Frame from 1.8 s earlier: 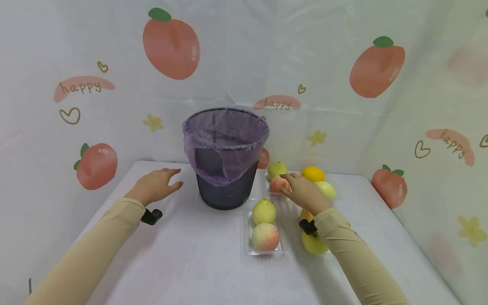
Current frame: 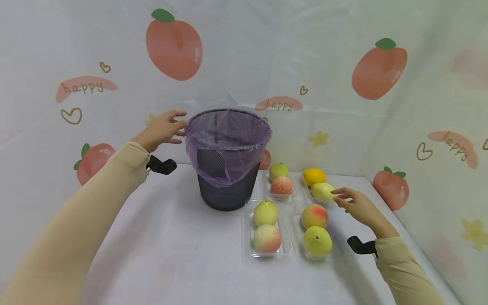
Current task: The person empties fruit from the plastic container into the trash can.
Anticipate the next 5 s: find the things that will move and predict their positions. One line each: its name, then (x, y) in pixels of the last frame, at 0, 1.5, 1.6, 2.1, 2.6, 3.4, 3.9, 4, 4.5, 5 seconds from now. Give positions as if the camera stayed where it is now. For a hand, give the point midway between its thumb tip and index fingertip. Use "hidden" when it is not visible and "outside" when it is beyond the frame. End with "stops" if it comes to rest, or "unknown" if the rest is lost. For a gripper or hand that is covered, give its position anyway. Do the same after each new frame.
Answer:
clear plastic clamshell container: (318, 236) (318, 236) (318, 236) (318, 236) (319, 233) (319, 233) (318, 233) (318, 233) (321, 229) (327, 218)
orange-red peach: (315, 217) (315, 217) (315, 217) (315, 217) (314, 216) (313, 215) (314, 215) (314, 215) (318, 214) (324, 203)
yellow-green pear: (318, 241) (318, 241) (318, 241) (318, 241) (317, 241) (314, 240) (313, 241) (313, 241) (317, 238) (321, 225)
right hand: (330, 198) (332, 230) (331, 231) (330, 232) (332, 230) (330, 225) (334, 229) (334, 229) (338, 230) (346, 217)

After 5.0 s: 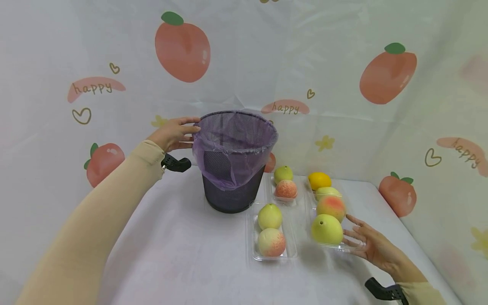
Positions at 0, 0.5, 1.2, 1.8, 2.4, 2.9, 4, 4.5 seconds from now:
clear plastic clamshell container: (334, 225) (334, 203) (323, 163) (313, 128) (304, 113) (294, 106) (284, 101) (280, 100)
orange-red peach: (332, 208) (332, 187) (323, 146) (318, 114) (308, 99) (297, 92) (282, 89) (277, 89)
yellow-green pear: (326, 230) (328, 208) (314, 165) (302, 130) (290, 117) (282, 113) (273, 114) (271, 116)
right hand: (351, 222) (352, 202) (339, 158) (328, 122) (319, 99) (307, 90) (291, 87) (285, 88)

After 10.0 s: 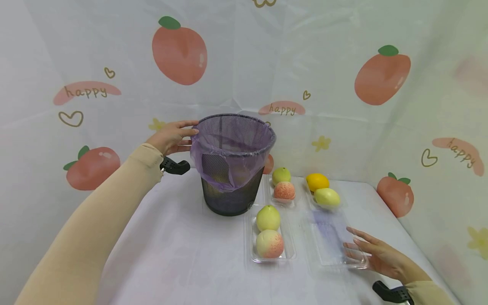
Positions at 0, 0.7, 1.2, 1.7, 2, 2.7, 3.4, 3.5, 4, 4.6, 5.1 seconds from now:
right hand: (352, 236) (353, 240) (351, 241) (351, 239) (361, 228) (329, 210) (294, 230) (292, 233) (288, 241) (287, 242) (288, 238)

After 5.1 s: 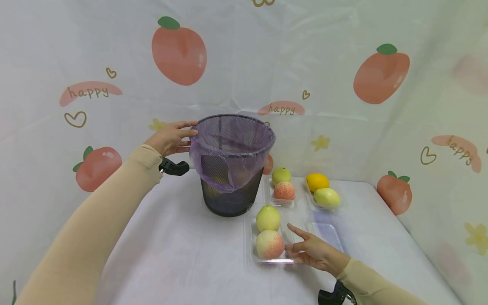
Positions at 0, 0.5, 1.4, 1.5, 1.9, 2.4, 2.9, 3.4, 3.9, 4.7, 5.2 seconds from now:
clear plastic clamshell container: (273, 236) (272, 236) (278, 235) (280, 233) (288, 220) (300, 201) (307, 170) (305, 133) (296, 117) (283, 106) (277, 104)
pale pink speckled peach: (269, 245) (266, 244) (271, 243) (273, 240) (281, 227) (292, 208) (300, 176) (296, 135) (285, 122) (272, 116) (269, 117)
yellow-green pear: (268, 219) (266, 217) (269, 215) (271, 212) (278, 199) (290, 181) (299, 149) (301, 111) (292, 99) (277, 90) (270, 91)
right hand: (288, 240) (288, 236) (295, 234) (297, 231) (307, 217) (320, 201) (330, 171) (328, 126) (312, 106) (291, 94) (283, 94)

